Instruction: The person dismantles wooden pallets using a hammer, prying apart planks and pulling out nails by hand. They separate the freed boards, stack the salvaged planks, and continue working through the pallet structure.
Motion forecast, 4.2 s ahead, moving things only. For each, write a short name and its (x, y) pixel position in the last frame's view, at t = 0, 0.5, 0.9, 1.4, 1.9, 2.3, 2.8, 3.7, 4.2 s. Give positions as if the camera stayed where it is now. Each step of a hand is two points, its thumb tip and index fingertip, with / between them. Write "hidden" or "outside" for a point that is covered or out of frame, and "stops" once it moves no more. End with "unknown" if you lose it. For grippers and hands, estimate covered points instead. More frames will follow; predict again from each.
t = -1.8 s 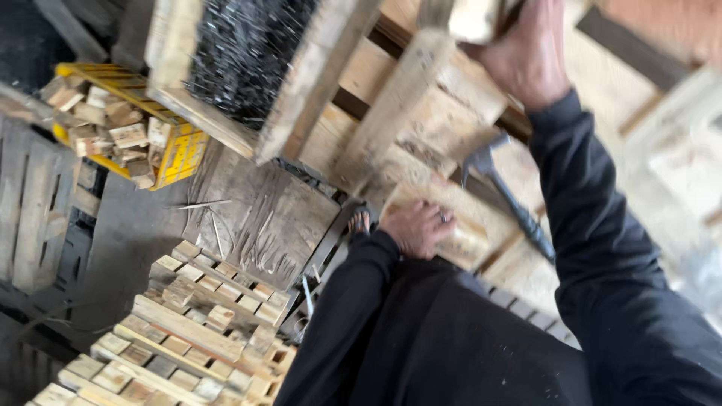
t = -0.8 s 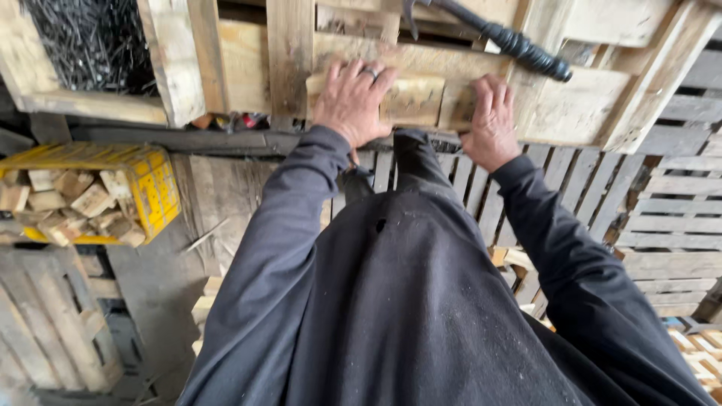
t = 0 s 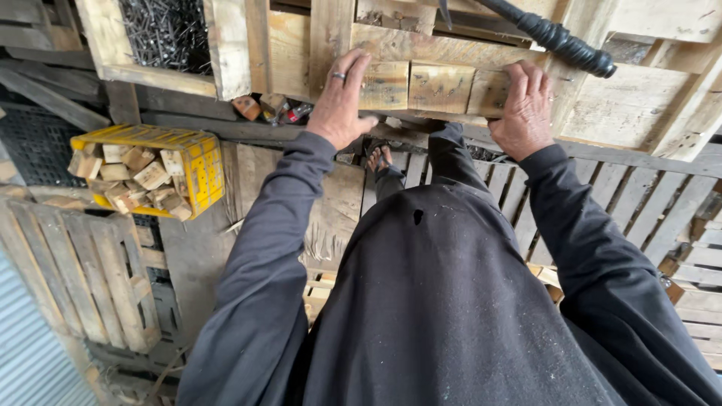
pale wooden block: (376, 86) (376, 80) (380, 88) (380, 76) (380, 76) (371, 81) (354, 83) (365, 79) (371, 81)
tan wooden block with nail marks: (440, 88) (440, 88) (440, 88) (440, 88) (440, 88) (445, 90) (438, 91) (505, 105) (507, 100)
weathered wooden block with dark side: (496, 92) (497, 96) (497, 97) (504, 80) (507, 75) (499, 93) (660, 131) (638, 121) (666, 122)
left hand: (377, 123)/(365, 56) (378, 86)/(376, 42) (387, 122)/(392, 59) unknown
right hand: (499, 117)/(508, 67) (503, 119)/(509, 71) (506, 119)/(509, 72) (511, 102)/(519, 54) (509, 95)/(528, 46) (511, 110)/(510, 65) (645, 145)/(663, 94) (631, 144)/(660, 94) (491, 129)/(489, 77)

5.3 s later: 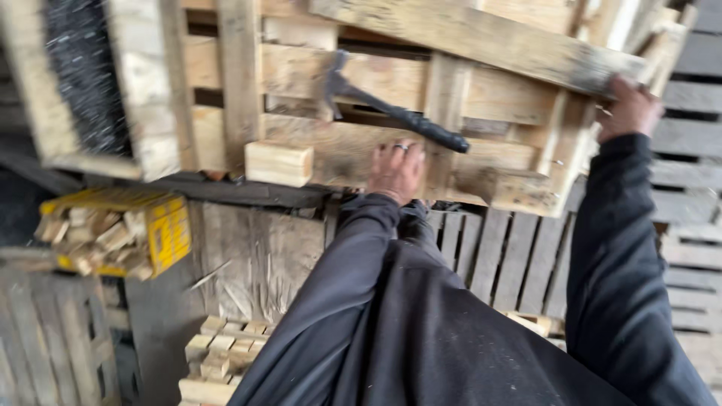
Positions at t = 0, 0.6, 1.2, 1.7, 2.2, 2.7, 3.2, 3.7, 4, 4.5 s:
long wooden plank with grey end: (479, 37) (465, 115) (401, 142) (387, 171) (388, 178) (385, 183) (387, 184) (381, 176) (405, 165) (356, 158)
left hand: (422, 158)/(419, 145) (408, 126)/(399, 113) (336, 117)/(345, 111) (318, 183)/(316, 187) (468, 229)/(485, 178) (483, 220)/(509, 179) (496, 224)/(517, 182) (495, 219)/(516, 173) (508, 219)/(522, 161) (169, 137)/(160, 127)
right hand: (621, 71)/(625, 68) (548, 232)/(570, 226) (528, 256)/(536, 245) (534, 198)/(543, 189) (499, 222)/(531, 186) (489, 215)/(516, 176) (491, 219)/(518, 179) (497, 212)/(526, 175) (541, 225)/(565, 191) (219, 153)/(208, 147)

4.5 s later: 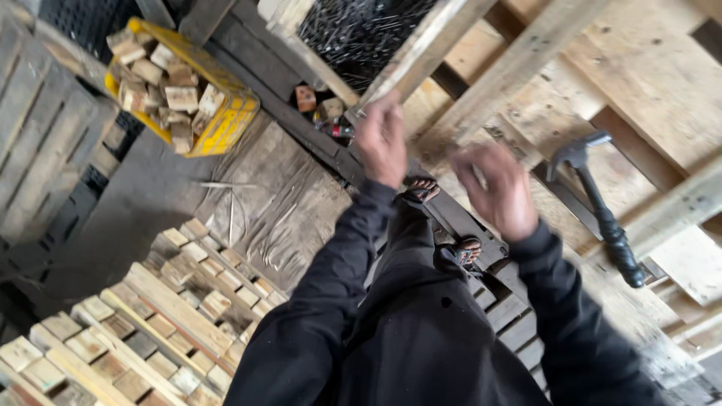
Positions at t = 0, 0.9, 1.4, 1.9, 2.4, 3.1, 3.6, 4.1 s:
claw hammer with black grip: (596, 203) (596, 203) (596, 203) (596, 203) (596, 203) (596, 203) (566, 206) hidden
handful of nails: hidden (351, 67) (366, 51) (376, 28) (344, 31) (496, 134) (542, 267) (564, 315)
left hand: (398, 110)/(399, 96) (330, 58)/(324, 46) (359, 14)/(360, 25) (348, 2)/(365, 7) (316, 14)/(333, 10) (502, 117)/(501, 131) (551, 255)/(548, 265) (578, 320)/(575, 317)
right hand: (459, 171)/(457, 160) (366, 76)/(369, 43) (371, 65)/(374, 57) (367, 4)/(358, 1) (374, 67)/(374, 60) (509, 139)/(505, 129) (580, 252)/(612, 237) unknown

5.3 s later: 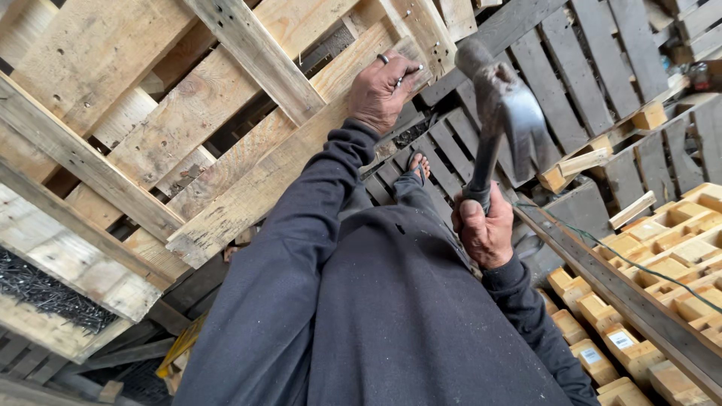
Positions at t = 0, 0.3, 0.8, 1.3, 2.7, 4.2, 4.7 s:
claw hammer with black grip: (491, 141) (489, 126) (615, 155) (586, 162) (443, 108) (684, 207) (714, 205)
handful of nails: (400, 81) (402, 71) (362, 48) (359, 43) hidden (331, 57) (327, 60)
left hand: (417, 75)/(416, 68) (405, 66)/(410, 55) (365, 39)/(366, 30) (365, 31)/(365, 20) (360, 9)/(357, 8) (335, 47)/(328, 37) (330, 50)/(326, 41)
right hand: (466, 196)/(462, 193) (477, 192)/(472, 188) (570, 182)/(539, 185) (569, 171)/(557, 188) (452, 157)/(455, 165) (674, 178)/(630, 167) (698, 176)/(650, 175)

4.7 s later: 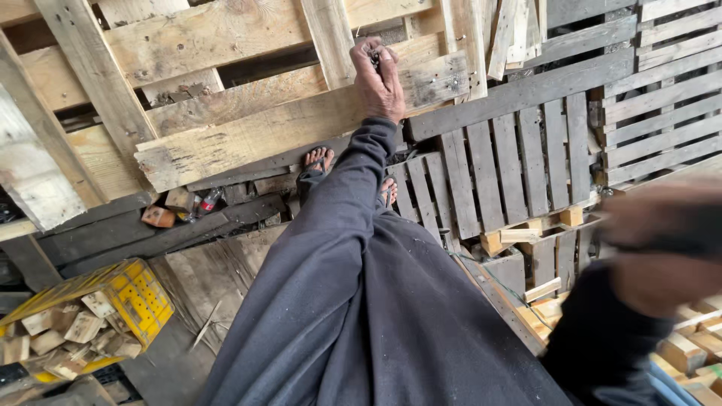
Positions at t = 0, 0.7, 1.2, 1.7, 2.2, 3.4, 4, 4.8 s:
long wooden plank with grey end: (305, 122) (305, 122) (305, 122) (305, 122) (305, 122) (325, 127) (340, 128) (318, 133)
claw hammer with black grip: (671, 239) (489, 135) (439, 158) (393, 128) hidden hidden hidden hidden
left hand: (381, 50)/(380, 42) (375, 39)/(373, 27) (333, 113)/(332, 104) (313, 136)/(292, 135) (280, 173)/(260, 154) (301, 156)/(281, 99) (308, 155)/(284, 104) (301, 144)/(284, 101)
right hand: (659, 220)/(622, 217) (467, 178)/(468, 181) (438, 195)/(436, 205) (414, 177)/(426, 164) (380, 120)/(373, 125) (326, 147)/(328, 114) (320, 144)/(326, 97) (333, 130)/(328, 110)

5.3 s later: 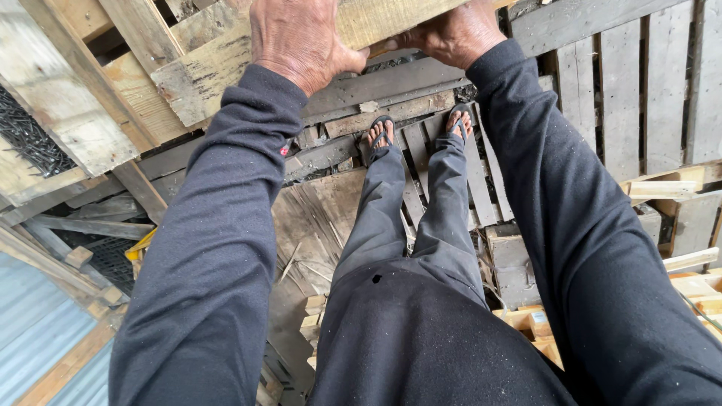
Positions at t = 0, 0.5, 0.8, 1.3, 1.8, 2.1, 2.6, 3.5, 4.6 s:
claw hammer with black grip: hidden hidden hidden hidden hidden hidden (522, 84) (492, 75) (550, 27)
handful of nails: hidden hidden (291, 88) (373, 133) (378, 90) (361, 84) (352, 66) outside outside
right hand: (398, 48)/(398, 11) (400, 50)/(398, 14) (403, 46)/(408, 18) (437, 81)/outside outside outside (502, 177)/(512, 164) (477, 156)/(488, 159) (532, 124)/(523, 135)

